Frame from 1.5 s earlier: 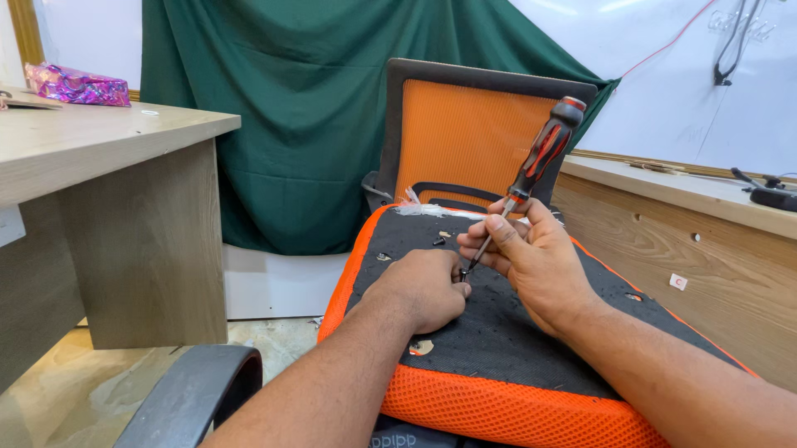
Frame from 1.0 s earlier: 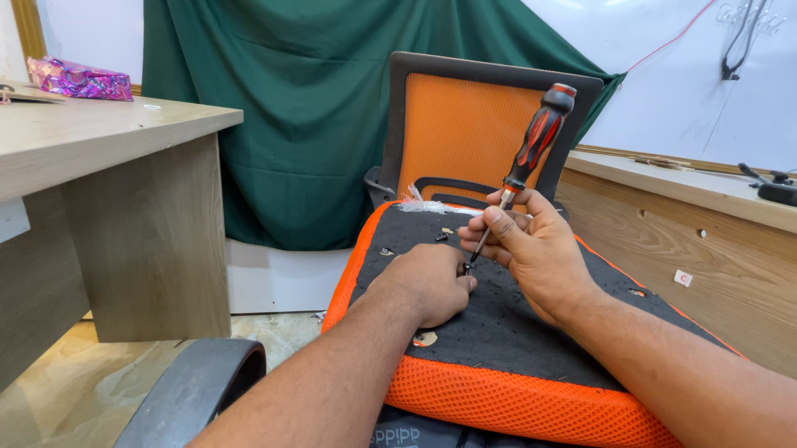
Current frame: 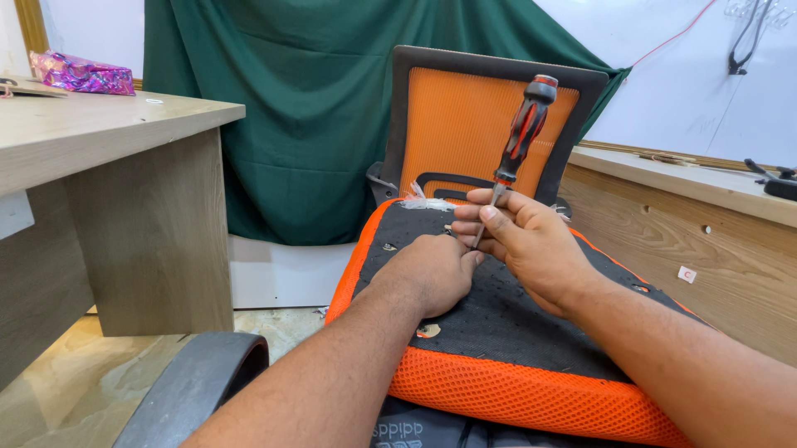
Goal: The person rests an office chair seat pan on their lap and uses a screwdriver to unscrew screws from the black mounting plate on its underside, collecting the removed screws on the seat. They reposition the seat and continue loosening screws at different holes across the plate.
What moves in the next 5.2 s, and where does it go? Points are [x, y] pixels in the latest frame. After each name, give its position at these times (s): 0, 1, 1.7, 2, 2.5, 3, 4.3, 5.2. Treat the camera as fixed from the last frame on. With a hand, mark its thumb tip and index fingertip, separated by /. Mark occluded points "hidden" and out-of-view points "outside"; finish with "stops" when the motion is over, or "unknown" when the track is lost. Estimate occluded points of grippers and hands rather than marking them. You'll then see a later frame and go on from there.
red and black screwdriver: [508, 169] [510, 177] [493, 173] [486, 170] [478, 172] [505, 180] stops
left hand: [479, 255]/[468, 264] [494, 293]/[460, 276] [501, 291]/[469, 271] stops
right hand: [487, 209]/[471, 202] [482, 216]/[483, 212] [484, 206]/[463, 205] [469, 210]/[465, 210] [474, 214]/[467, 210] [486, 218]/[479, 212] [485, 219]/[477, 210] [494, 219]/[479, 210]

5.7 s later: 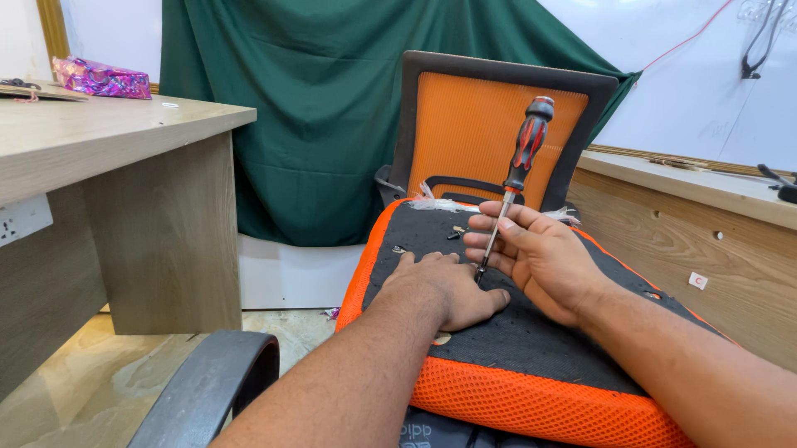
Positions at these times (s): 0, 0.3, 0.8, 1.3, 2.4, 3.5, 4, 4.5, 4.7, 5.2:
right hand: [504, 219]/[485, 213] [499, 221]/[482, 222] [502, 226]/[485, 217] [494, 223]/[482, 218] [491, 225]/[484, 223] [497, 227]/[480, 221] [499, 227]/[480, 219] [492, 230]/[488, 217] [501, 225]/[488, 216] [500, 225]/[479, 216]

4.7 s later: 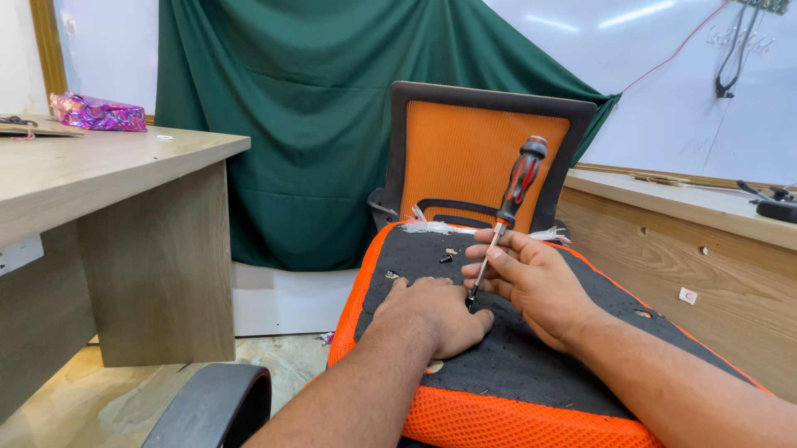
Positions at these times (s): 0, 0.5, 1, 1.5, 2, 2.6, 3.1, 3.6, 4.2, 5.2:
red and black screwdriver: [504, 218] [498, 212] [489, 212] [488, 212] [498, 213] stops
left hand: [489, 317]/[462, 299] [492, 319]/[463, 301] [491, 318]/[463, 303] [490, 317]/[464, 299] [489, 317]/[464, 300] [486, 319]/[461, 299] [489, 317]/[461, 299] [487, 315]/[464, 299] [482, 318]/[455, 310] [506, 325]/[472, 289]

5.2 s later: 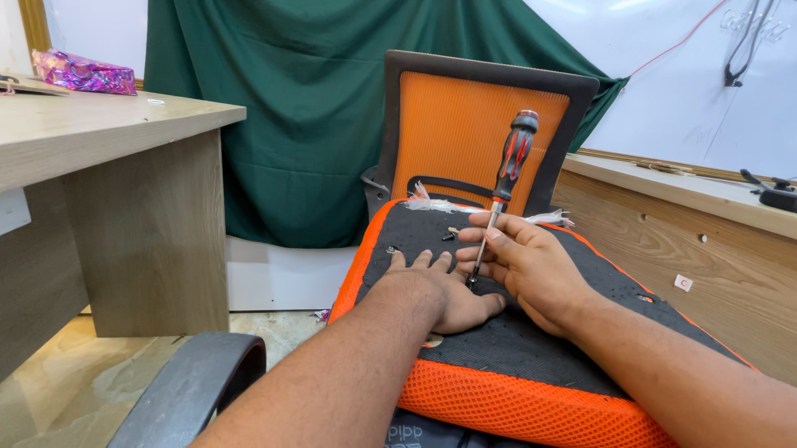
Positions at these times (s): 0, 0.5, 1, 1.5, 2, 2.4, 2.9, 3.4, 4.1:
red and black screwdriver: [502, 194] [493, 193] [489, 192] [495, 195] [492, 195] [498, 195] [501, 198] [481, 195] [499, 198]
right hand: [491, 226]/[472, 222] [482, 234]/[468, 228] [480, 234]/[476, 229] [477, 238]/[472, 234] [483, 233]/[470, 230] [486, 238]/[468, 230] [486, 235]/[473, 232] [473, 238]/[464, 235] [487, 234]/[469, 231]

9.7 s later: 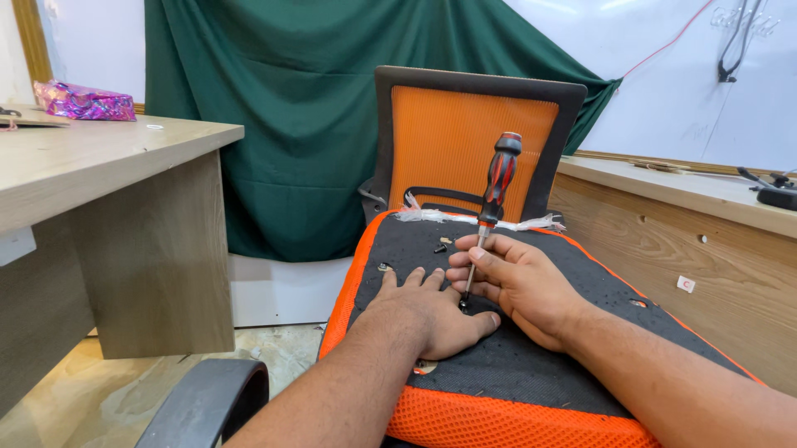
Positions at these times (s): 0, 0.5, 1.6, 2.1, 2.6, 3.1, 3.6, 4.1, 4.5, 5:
red and black screwdriver: [489, 215] [492, 220] [480, 219] [478, 218] [482, 221] [479, 222] [475, 225] [475, 223] stops
left hand: [498, 321]/[460, 284] [497, 318]/[462, 285] [495, 320]/[462, 281] [490, 316]/[462, 285] [470, 310]/[446, 307] [467, 312]/[442, 300] [464, 311]/[442, 305] stops
right hand: [475, 250]/[459, 247] [482, 248]/[466, 250] [466, 257]/[467, 261] [461, 260]/[459, 259] [469, 252]/[464, 255] [467, 258]/[454, 256] [471, 257]/[454, 256] [470, 259]/[456, 255] [467, 261]/[452, 259] [464, 261]/[453, 258]

